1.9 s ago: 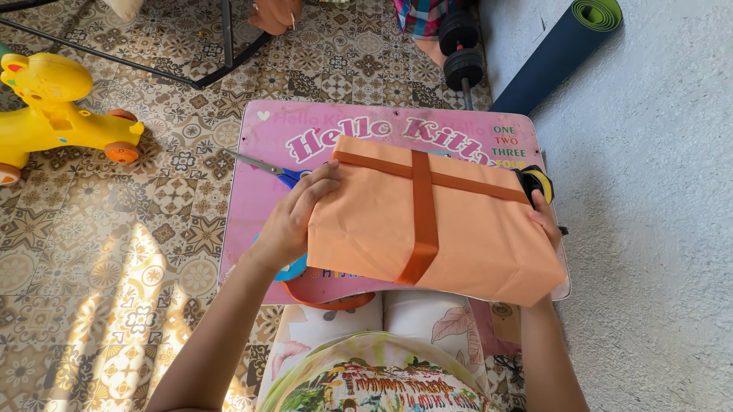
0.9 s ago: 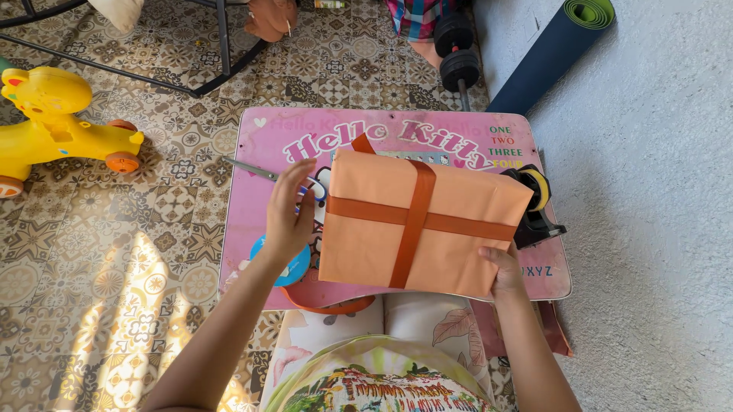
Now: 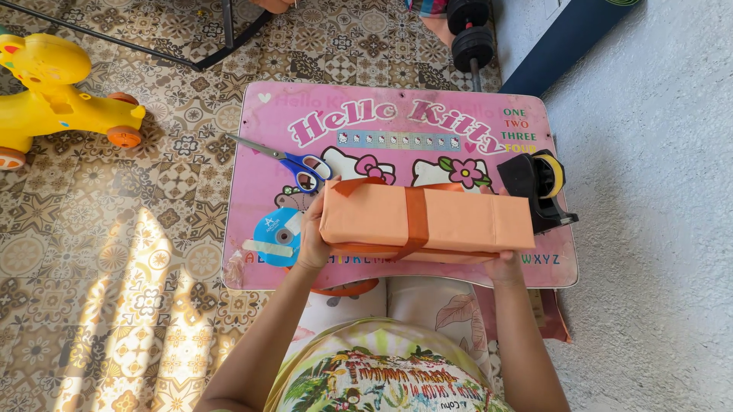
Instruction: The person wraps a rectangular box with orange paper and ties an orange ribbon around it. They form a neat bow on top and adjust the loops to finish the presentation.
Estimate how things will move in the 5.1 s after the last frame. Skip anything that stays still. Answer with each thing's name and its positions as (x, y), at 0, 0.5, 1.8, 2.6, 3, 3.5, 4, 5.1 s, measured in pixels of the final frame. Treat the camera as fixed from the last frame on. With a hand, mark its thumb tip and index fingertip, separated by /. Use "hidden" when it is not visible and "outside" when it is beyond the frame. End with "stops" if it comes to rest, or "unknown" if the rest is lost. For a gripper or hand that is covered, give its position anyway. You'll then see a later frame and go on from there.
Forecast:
orange wrapped gift box with ribbon bow: (426, 221) (426, 213) (430, 221) (432, 230) (428, 242) (427, 243) (417, 229) (411, 160)
left hand: (326, 204)/(337, 176) (320, 217)/(330, 182) (332, 246)/(329, 199) (330, 230)/(320, 222) (324, 236)/(320, 226) (319, 213)/(344, 245) (328, 220)/(330, 179) (388, 114)/(431, 50)
right hand: (498, 248)/(497, 213) (485, 249)/(509, 200) (492, 261)/(496, 228) (524, 238)/(518, 223) (524, 241)/(515, 231) (494, 256)/(473, 272) (530, 239)/(491, 223) (475, 237)/(471, 198)

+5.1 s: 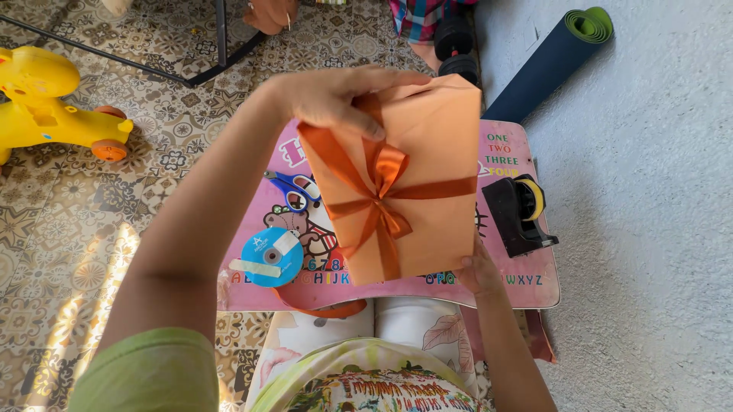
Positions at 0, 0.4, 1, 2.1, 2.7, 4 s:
orange wrapped gift box with ribbon bow: (397, 183) (413, 173) (437, 160) (427, 173) (432, 174) (423, 181)
left hand: (375, 140)/(417, 81) (417, 108)/(460, 61) (410, 175)/(416, 149) (413, 165)/(411, 164) (421, 151)/(419, 150) (394, 178)/(387, 172)
right hand: (459, 258)/(455, 219) (438, 238)/(434, 213) (452, 229)/(445, 213) (445, 237)/(448, 214) (448, 239)/(448, 214) (449, 235)/(442, 220)

